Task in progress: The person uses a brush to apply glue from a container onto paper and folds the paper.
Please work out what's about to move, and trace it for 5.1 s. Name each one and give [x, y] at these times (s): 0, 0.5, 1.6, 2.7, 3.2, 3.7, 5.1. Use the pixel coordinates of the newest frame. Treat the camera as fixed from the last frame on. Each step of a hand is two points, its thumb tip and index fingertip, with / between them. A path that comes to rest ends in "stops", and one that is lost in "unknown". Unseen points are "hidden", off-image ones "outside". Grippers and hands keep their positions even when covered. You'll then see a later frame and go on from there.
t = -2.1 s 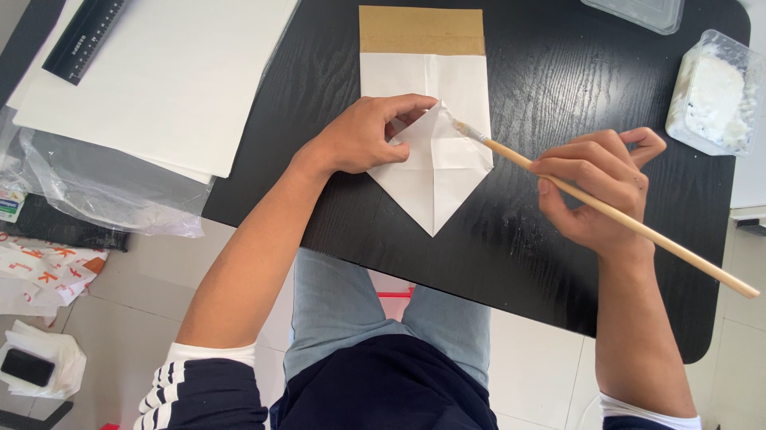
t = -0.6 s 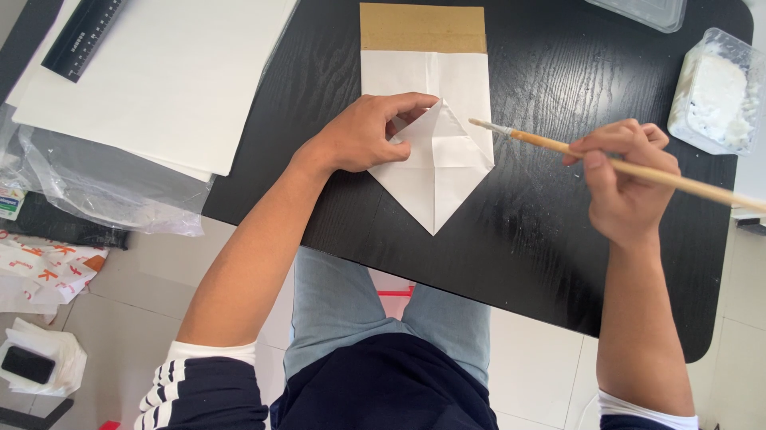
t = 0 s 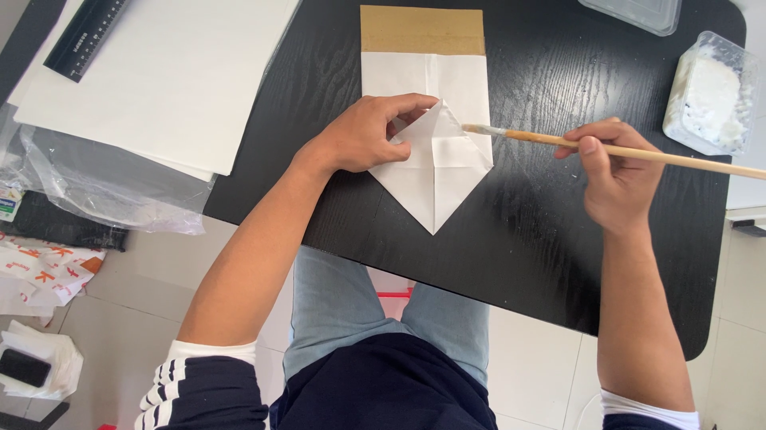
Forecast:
wooden-handled glue brush: [613, 150] [606, 156] outside [715, 141] stops
left hand: [403, 146]/[438, 104] [402, 147]/[438, 105] [406, 144]/[437, 103] [411, 145]/[421, 128] [406, 143]/[422, 117] [409, 145]/[425, 113] [404, 143]/[420, 142]
right hand: [583, 134]/[569, 138] [562, 137]/[549, 145] outside [701, 160]/[720, 116] outside [475, 148]/[479, 108] [471, 147]/[464, 136]

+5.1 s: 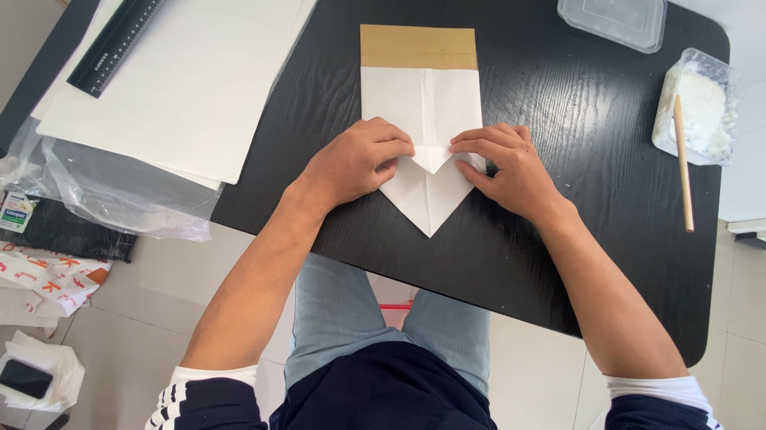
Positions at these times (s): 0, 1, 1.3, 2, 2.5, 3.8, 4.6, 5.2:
left hand: [395, 158]/[410, 157] [396, 160]/[410, 163] [398, 160]/[410, 165] [403, 160]/[408, 169] [405, 164]/[408, 172] [414, 179]/[408, 190] [380, 146]/[397, 141] [383, 153]/[388, 140]
right hand: [458, 162]/[451, 152] [457, 161]/[449, 159] [460, 161]/[450, 160] [461, 164]/[450, 166] [452, 176]/[438, 179] [465, 170]/[443, 172] [460, 172]/[438, 176] [417, 181]/[400, 156]

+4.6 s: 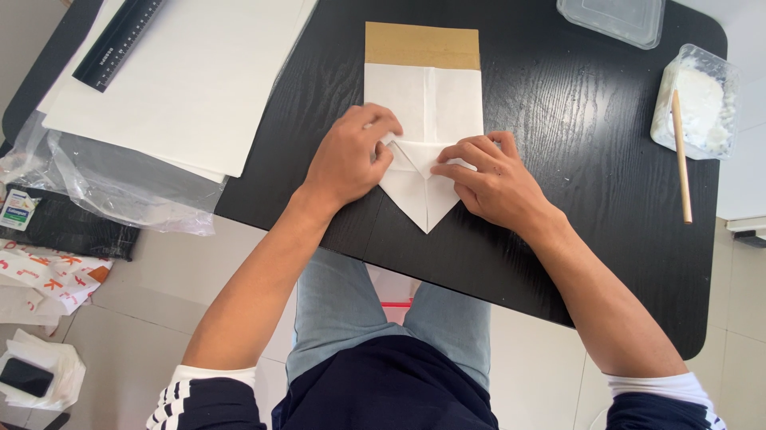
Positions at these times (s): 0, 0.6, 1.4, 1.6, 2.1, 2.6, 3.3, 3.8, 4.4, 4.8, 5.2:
left hand: [382, 143]/[399, 138] [385, 150]/[390, 137] [401, 149]/[393, 139] [397, 142]/[396, 132] [397, 143]/[393, 142] [404, 158]/[400, 155] [402, 158]/[400, 154] [412, 215]/[409, 202] [423, 240]/[416, 200] [424, 243]/[422, 211] [423, 238]/[423, 213]
right hand: [461, 169]/[439, 173] [418, 177]/[402, 153] [442, 189]/[433, 171] [452, 189]/[442, 170] [466, 185]/[450, 169] [454, 190]/[443, 174] [460, 187]/[440, 177] [485, 200]/[470, 183] [484, 207]/[475, 183] [483, 205]/[473, 185] [474, 221]/[452, 215]

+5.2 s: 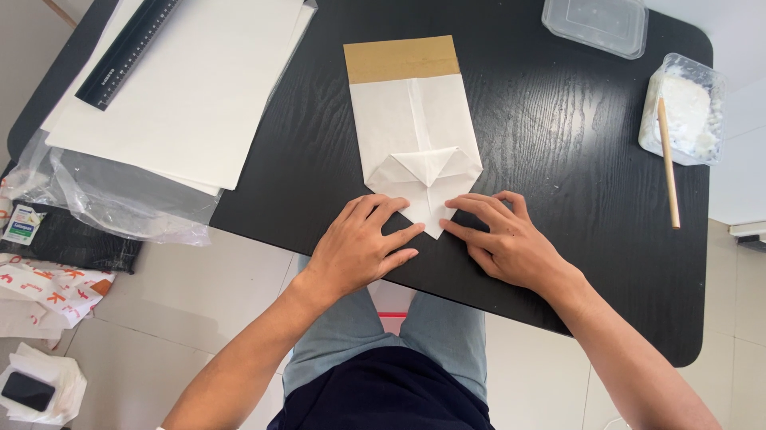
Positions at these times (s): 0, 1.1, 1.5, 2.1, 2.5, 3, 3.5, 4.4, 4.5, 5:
white paper bag with brown strip: [415, 128] [421, 130] [420, 131] [420, 130] [421, 130] [421, 130] [422, 132] [420, 131] [421, 130] [413, 166]
left hand: [416, 253]/[416, 228] [460, 240]/[469, 200] [470, 248]/[467, 202] [468, 255]/[460, 210] [453, 269]/[445, 230] [439, 268]/[434, 227] [425, 253]/[413, 215] [433, 274]/[429, 234] [434, 274]/[430, 235] [422, 289]/[433, 252]
right hand: [467, 235]/[445, 230] [488, 220]/[472, 214] [491, 215]/[477, 204] [493, 213]/[476, 205] [491, 213]/[475, 205] [487, 214]/[473, 204] [487, 214]/[469, 202] [483, 215]/[465, 201] [481, 217]/[464, 203] [450, 286]/[445, 252]

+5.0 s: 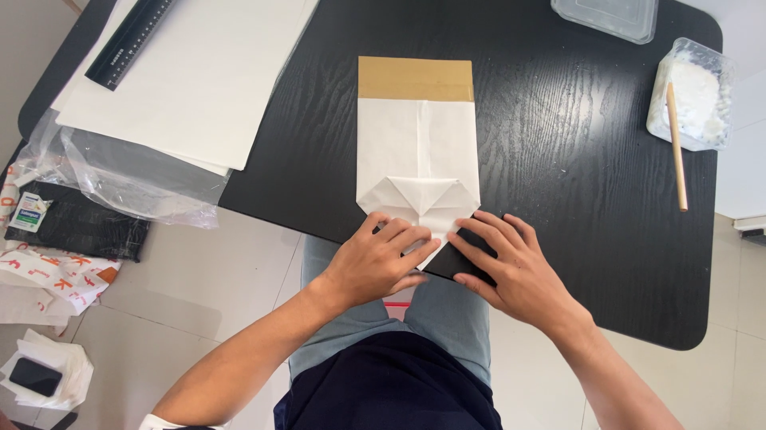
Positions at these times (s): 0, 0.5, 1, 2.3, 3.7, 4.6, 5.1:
white paper bag with brown strip: [418, 155] [416, 165] [416, 171] [419, 172] stops
left hand: [426, 278]/[436, 241] [428, 269]/[434, 264] [400, 262]/[403, 258] [392, 256]/[392, 260] [385, 254]/[382, 254] [431, 274]/[432, 271] [392, 253]/[394, 251]
right hand: [453, 275]/[449, 241] [448, 266]/[443, 253] [440, 271]/[439, 261] [417, 279]/[403, 260] [439, 269]/[439, 264] [440, 266]/[438, 263] [443, 259]/[443, 257]

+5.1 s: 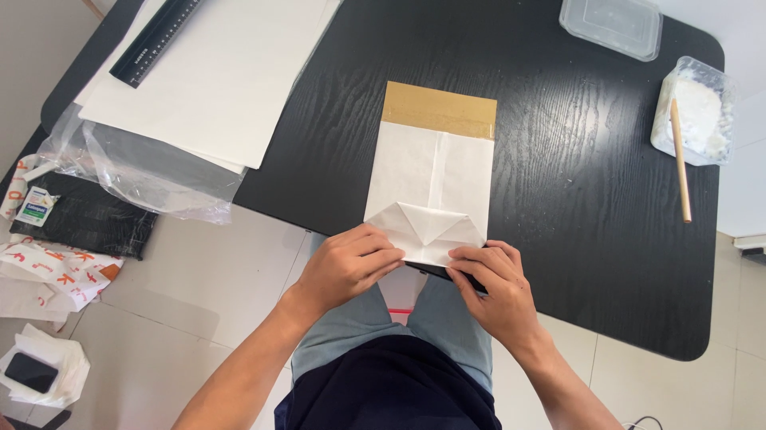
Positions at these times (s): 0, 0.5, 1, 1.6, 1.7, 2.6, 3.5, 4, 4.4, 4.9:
white paper bag with brown strip: [433, 177] [438, 157] [437, 137] [440, 126] [441, 124] [441, 116] stops
left hand: [400, 259]/[402, 258] [411, 236]/[401, 233] [417, 211]/[405, 212] [420, 191]/[410, 190] [421, 189]/[415, 183] [475, 261]/[458, 207] [446, 243]/[429, 202] [438, 223]/[429, 193] [456, 214]/[449, 176] [442, 195]/[440, 166]
right hand: [450, 267]/[449, 265] [460, 243]/[464, 244] [462, 219]/[469, 217] [468, 197]/[476, 196] [469, 196]/[476, 194] [468, 186]/[477, 184] [470, 186]/[478, 185] [471, 185]/[478, 185] [471, 187]/[479, 185] [506, 169]/[505, 166]

